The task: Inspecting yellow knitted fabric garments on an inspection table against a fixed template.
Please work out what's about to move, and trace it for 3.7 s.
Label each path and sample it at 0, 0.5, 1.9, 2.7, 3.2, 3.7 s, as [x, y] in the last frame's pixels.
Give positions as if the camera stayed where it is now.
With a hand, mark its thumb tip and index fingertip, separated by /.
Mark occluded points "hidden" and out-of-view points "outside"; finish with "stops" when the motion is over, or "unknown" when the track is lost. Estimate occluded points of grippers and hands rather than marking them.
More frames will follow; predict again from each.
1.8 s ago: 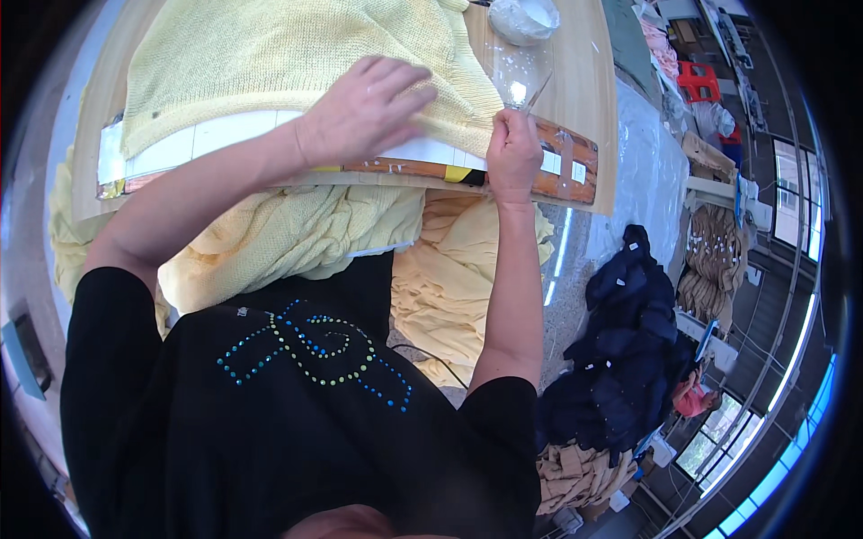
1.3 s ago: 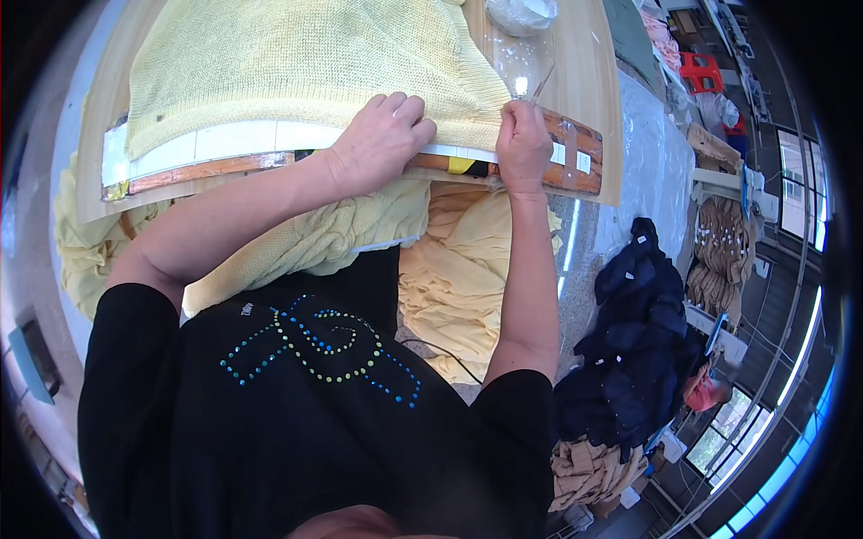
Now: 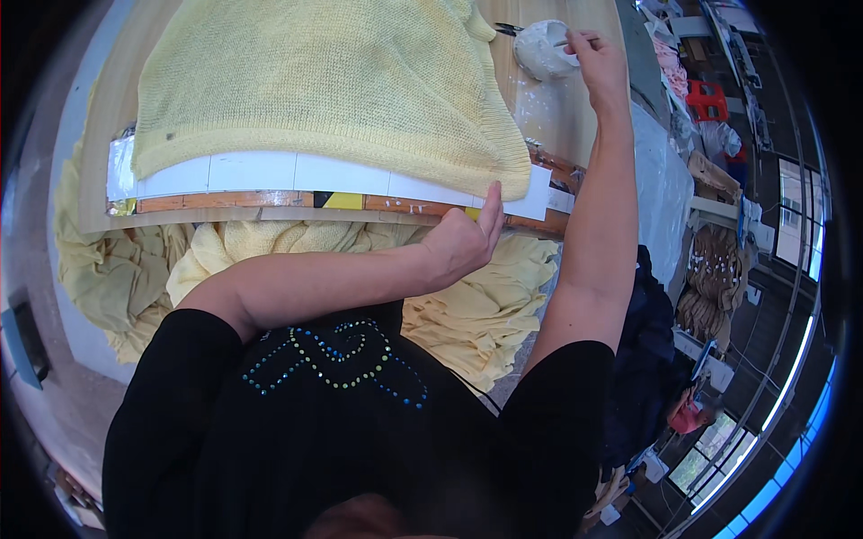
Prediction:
yellow knitted sweater: [324, 81] [324, 81] [324, 81] [324, 81] [361, 5] hidden
thin pointed marking stick: [573, 42] [616, 96] [340, 147] [241, 83] [595, 65] hidden
left hand: [475, 232]/[499, 205] [478, 229]/[501, 206] [492, 228]/[509, 210] [512, 208]/[498, 196] outside unknown
right hand: [577, 36]/[579, 41] [648, 108]/[636, 103] [358, 147]/[360, 139] [257, 69]/[264, 61] [590, 52]/[595, 58] [418, 196]/[412, 168]

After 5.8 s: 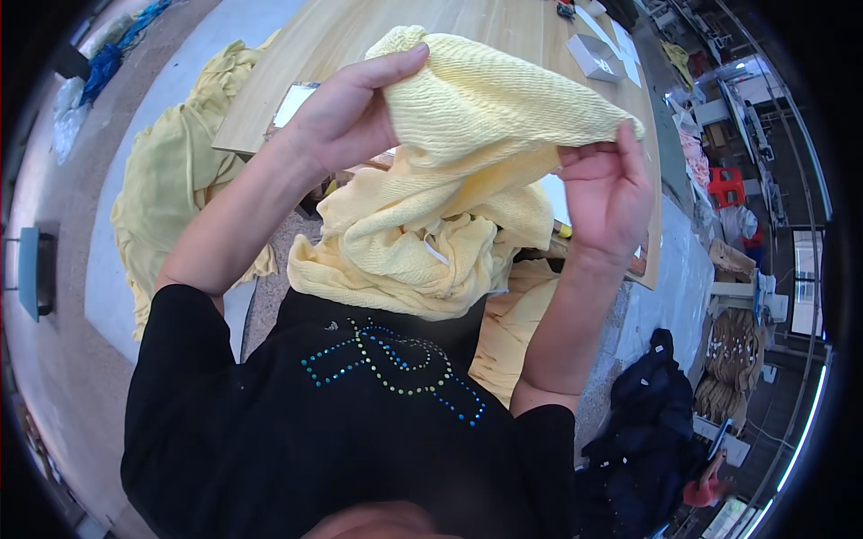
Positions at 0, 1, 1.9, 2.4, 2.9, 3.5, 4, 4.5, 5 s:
yellow knitted sweater: [452, 155] [457, 183] [448, 147] [447, 140] [446, 130] [427, 244] [430, 244] [417, 264] [376, 223]
left hand: [418, 42]/[463, 55] [530, 72]/[538, 87] outside unknown
right hand: [623, 127]/[600, 99] [630, 115]/[615, 93] [363, 265]/[358, 246] [401, 219]/[420, 203] [400, 214]/[396, 188] [621, 225]/[626, 211] [540, 207]/[549, 198] [487, 209]/[498, 197] [477, 252]/[472, 241]

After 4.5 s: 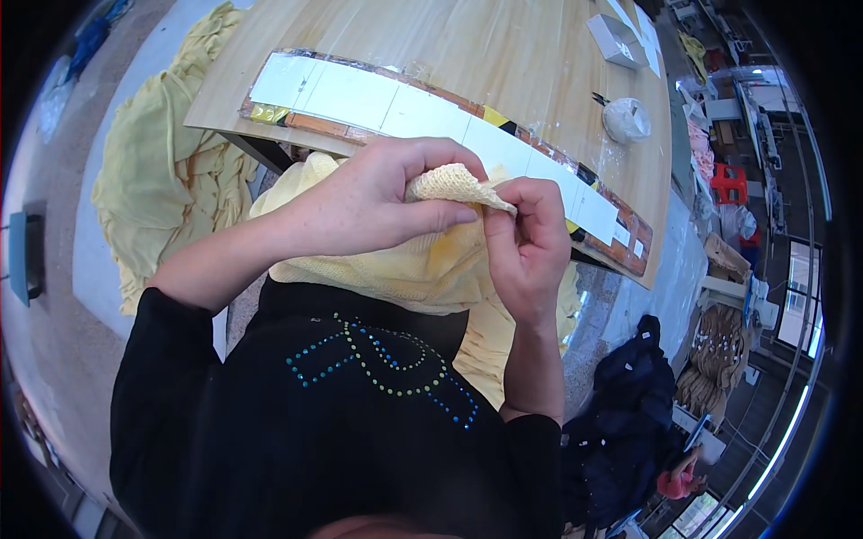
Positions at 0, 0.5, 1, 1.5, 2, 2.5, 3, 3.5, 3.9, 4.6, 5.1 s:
yellow knitted sweater: [405, 256] [361, 215] [383, 220] [400, 201] [406, 198] [398, 218] [394, 206] [400, 191] [414, 187] [406, 184] [406, 184]
left hand: [466, 199]/[475, 183] [188, 85]/[256, 63] [244, 98]/[257, 102] [289, 81]/[284, 87] [292, 87]/[289, 90] [270, 84]/[268, 88] [266, 74]/[267, 73] [519, 229]/[526, 214] [553, 241]/[573, 216] [556, 236]/[578, 218] [559, 237]/[578, 219]
right hand: [487, 212]/[501, 201] [472, 258]/[466, 245] [590, 277]/[597, 271] [616, 222]/[612, 221] [605, 212]/[601, 205] [597, 221]/[596, 213] [593, 196]/[592, 201] [593, 203]/[597, 207] [594, 208]/[598, 212] [628, 112]/[640, 109] [634, 112]/[633, 112]

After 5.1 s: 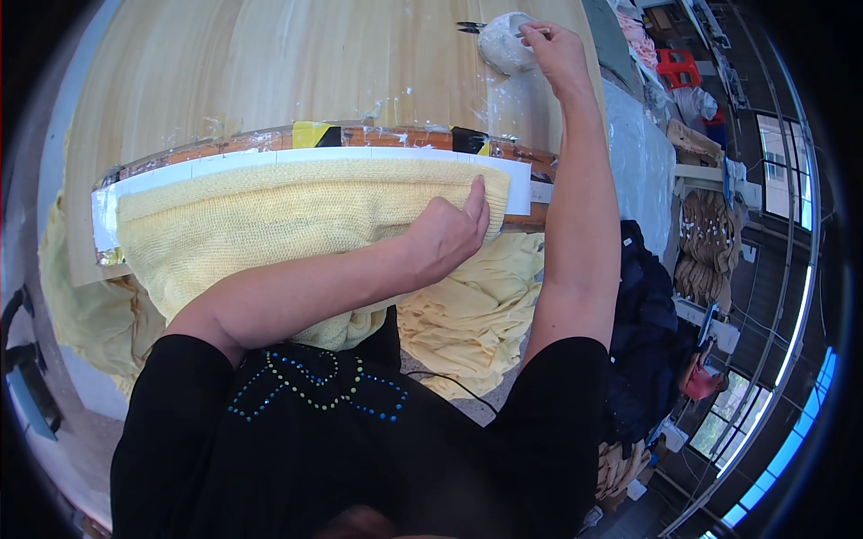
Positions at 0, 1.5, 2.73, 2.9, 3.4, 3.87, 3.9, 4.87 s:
yellow knitted sweater: [290, 222] [290, 222] [290, 222] [290, 222] [275, 233] [300, 149] [289, 155] [259, 159]
thin pointed marking stick: [533, 32] [418, 171] [226, 111] [272, 211] [333, 67] hidden hidden hidden
left hand: [458, 228]/[478, 196] [486, 238]/[504, 204] [453, 243]/[446, 226] [257, 315]/[244, 302] [167, 328]/[163, 299] [194, 362]/[187, 334] [188, 366]/[185, 337] [111, 306]/[145, 275]
right hand: [527, 29]/[527, 29] [436, 173]/[440, 166] [245, 149]/[228, 136] [287, 271]/[252, 258] [325, 161]/[291, 155] unknown

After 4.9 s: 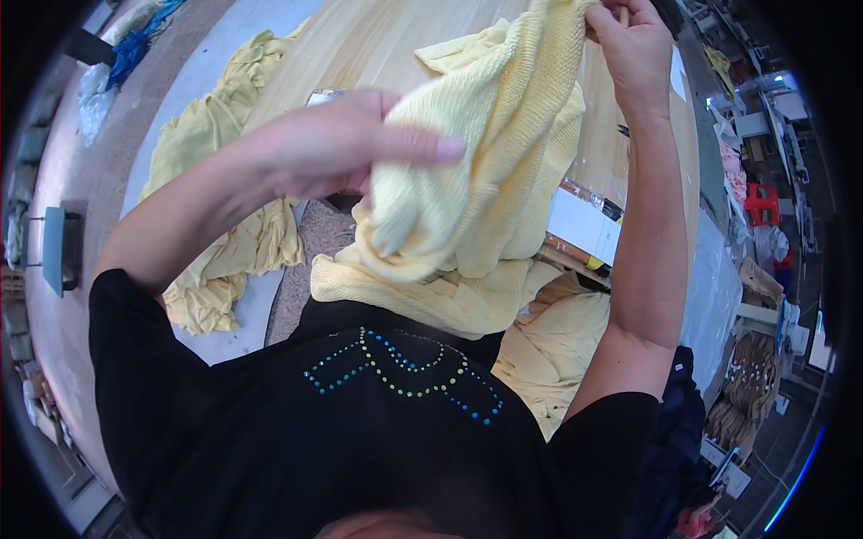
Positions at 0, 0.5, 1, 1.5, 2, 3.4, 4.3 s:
yellow knitted sweater: [485, 155] [546, 115] [568, 113] [602, 107] [495, 84] [473, 106] [495, 131]
thin pointed marking stick: hidden [718, 55] [754, 175] [741, 143] [660, 209] hidden [660, 231]
right hand: [598, 6]/[604, 2] [665, 70]/[681, 68] [711, 188]/[716, 186] [706, 150]/[712, 147] [641, 235]/[640, 216] [618, 256]/[616, 239] [625, 236]/[631, 238]

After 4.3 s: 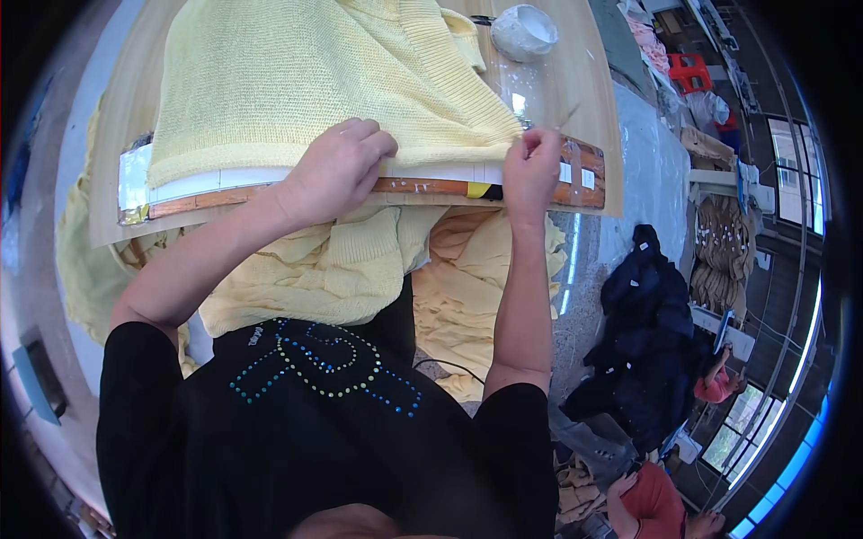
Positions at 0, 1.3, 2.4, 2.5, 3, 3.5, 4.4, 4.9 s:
thin pointed marking stick: [562, 124] [582, 58] [593, 75] [591, 91] [519, 162] [421, 136] [224, 131] [406, 1]
left hand: [374, 162]/[382, 152] [496, 213]/[509, 181] [506, 225]/[521, 192] [505, 225]/[520, 192] [505, 222]/[512, 190] [508, 214]/[519, 185] [495, 206]/[503, 180] [536, 218]/[553, 189]
right hand: [517, 143]/[526, 142] [576, 55]/[573, 43] [625, 75]/[616, 74] [625, 94]/[617, 93] [533, 156]/[532, 156] [429, 133]/[429, 128] [222, 126]/[224, 123] outside

